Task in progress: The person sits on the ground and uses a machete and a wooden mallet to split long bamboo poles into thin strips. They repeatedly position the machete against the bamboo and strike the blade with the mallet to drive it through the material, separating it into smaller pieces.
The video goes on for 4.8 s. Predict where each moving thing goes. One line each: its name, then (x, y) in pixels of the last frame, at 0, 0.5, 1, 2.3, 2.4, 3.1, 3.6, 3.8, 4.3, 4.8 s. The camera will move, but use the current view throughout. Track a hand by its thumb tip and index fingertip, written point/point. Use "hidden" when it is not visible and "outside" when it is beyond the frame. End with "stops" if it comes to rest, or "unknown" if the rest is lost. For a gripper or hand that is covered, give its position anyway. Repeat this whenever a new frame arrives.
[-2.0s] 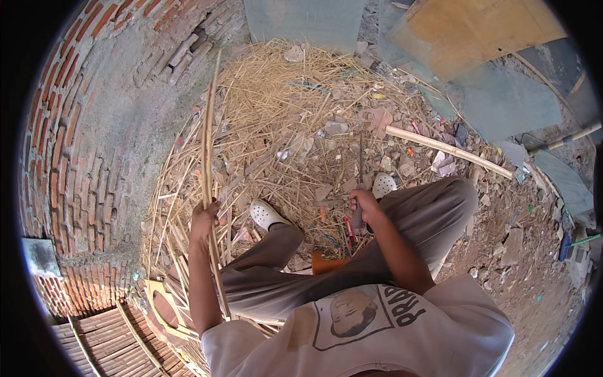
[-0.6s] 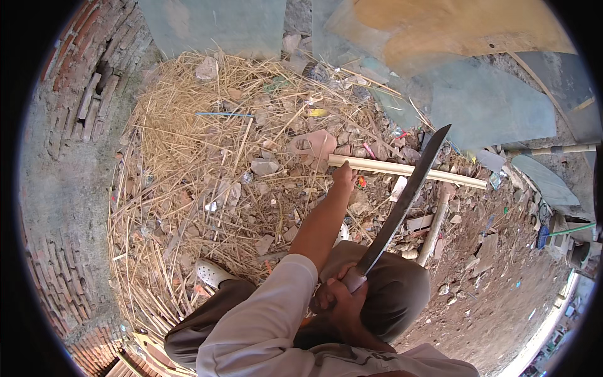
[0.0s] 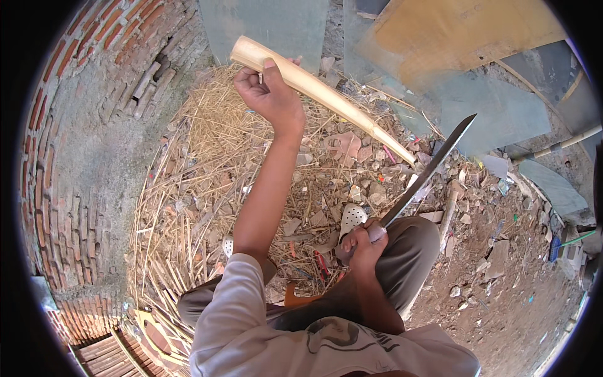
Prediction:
machete with purple-grey handle: (415, 187) (387, 185) (326, 232) (198, 234) (201, 231) (223, 238) (184, 276) (173, 274) (132, 296) (123, 311)
pale half-round bamboo section: (330, 98) (134, 270) (171, 264) (182, 239) (183, 238) (205, 221) (189, 199) stops
thick round bamboo mallet pole: (445, 226) (445, 226) (445, 226) (445, 226) (445, 226) (445, 226) (445, 226) (445, 226) (445, 226) (434, 255)
left hand: (269, 63)/(266, 65) (118, 146)/(142, 121) (182, 182)/(198, 158) (131, 209)/(187, 163) (132, 208)/(189, 163) (145, 206)/(196, 165) (265, 370)/(233, 316) (231, 347)/(225, 302) (179, 352)/(213, 349) (156, 362)/(185, 351)
right hand: (358, 227)/(364, 228) (369, 261)/(371, 255) (339, 354)/(349, 345) (272, 331)/(288, 325) (274, 328)/(289, 322) (288, 331)/(301, 326) (234, 330)/(232, 314) (213, 329)/(210, 303) (429, 249)/(438, 249) (410, 284)/(419, 287)

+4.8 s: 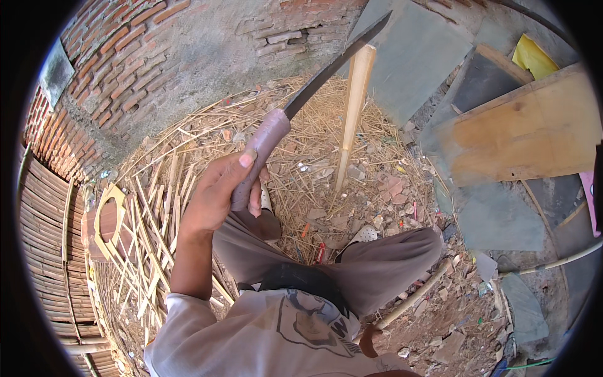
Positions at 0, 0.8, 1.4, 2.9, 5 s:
machete with purple-grey handle: (306, 92) (287, 38) (267, 40) (275, 44) (304, 71)
thick round bamboo mallet pole: (413, 298) (495, 190) (472, 137) (365, 216) (486, 203)
left hand: (245, 149)/(261, 177) (224, 45)/(233, 75) (220, 50)/(225, 79) (253, 66)/(246, 86) (260, 94)/(230, 94)
right hand: (373, 321)/(378, 330) (467, 278)/(484, 262) (492, 239)/(510, 203) (357, 248)/(369, 229) (503, 243)/(526, 212)

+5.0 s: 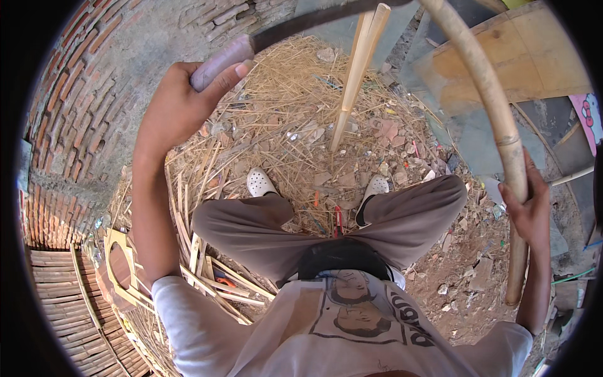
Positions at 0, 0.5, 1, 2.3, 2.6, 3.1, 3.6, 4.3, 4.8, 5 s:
machete with purple-grey handle: (287, 30) (288, 24) (284, 27) (283, 40) (276, 43) (289, 44) (297, 46) (302, 57) (293, 65) (291, 70)
thick round bamboo mallet pole: (506, 137) (559, 183) (562, 200) (524, 128) (490, 130) (434, 138) (460, 142) (433, 152) (436, 150) (456, 138)
left hand: (243, 70)/(202, 84) (250, 59)/(215, 87) (253, 60)/(223, 83) (256, 68)/(228, 90) (249, 72)/(222, 92) (260, 72)/(233, 90) (267, 73)/(239, 92) (273, 83)/(246, 96) (267, 98)/(241, 112) (265, 98)/(241, 113)
right hand: (530, 175)/(544, 143) (527, 150)/(541, 121) (572, 145)/(584, 132) (485, 183)/(490, 168) (488, 194)/(493, 184) (453, 169)/(443, 182) (466, 176)/(463, 179) (446, 186)/(445, 188) (447, 184)/(449, 183) (467, 171)/(465, 177)

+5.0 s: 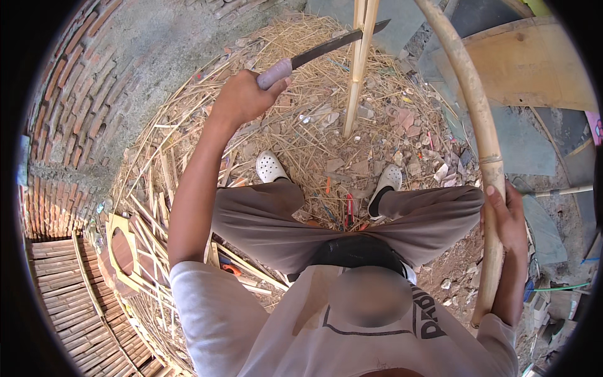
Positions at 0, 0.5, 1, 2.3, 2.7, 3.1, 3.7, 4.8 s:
machete with purple-grey handle: (318, 52) (334, 62) (334, 63) (334, 82) (333, 82) (327, 87) (327, 88) (339, 88)
thick round bamboo mallet pole: (487, 146) (456, 161) (470, 152) (436, 169) (537, 200) (512, 144) (491, 129) (429, 172)
left hand: (287, 81)/(259, 95) (303, 84)/(274, 93) (304, 95)/(275, 105) (306, 108)/(280, 113) (303, 110)/(279, 116) (297, 118)/(273, 122) (302, 118)/(278, 124) (316, 114)/(292, 118)
right hand: (495, 182)/(490, 186) (461, 201)/(464, 198) (470, 190)/(474, 183) (444, 192)/(448, 190) (552, 157)/(543, 165) (505, 183)/(505, 187) (487, 153)/(489, 159) (428, 189)/(434, 191)

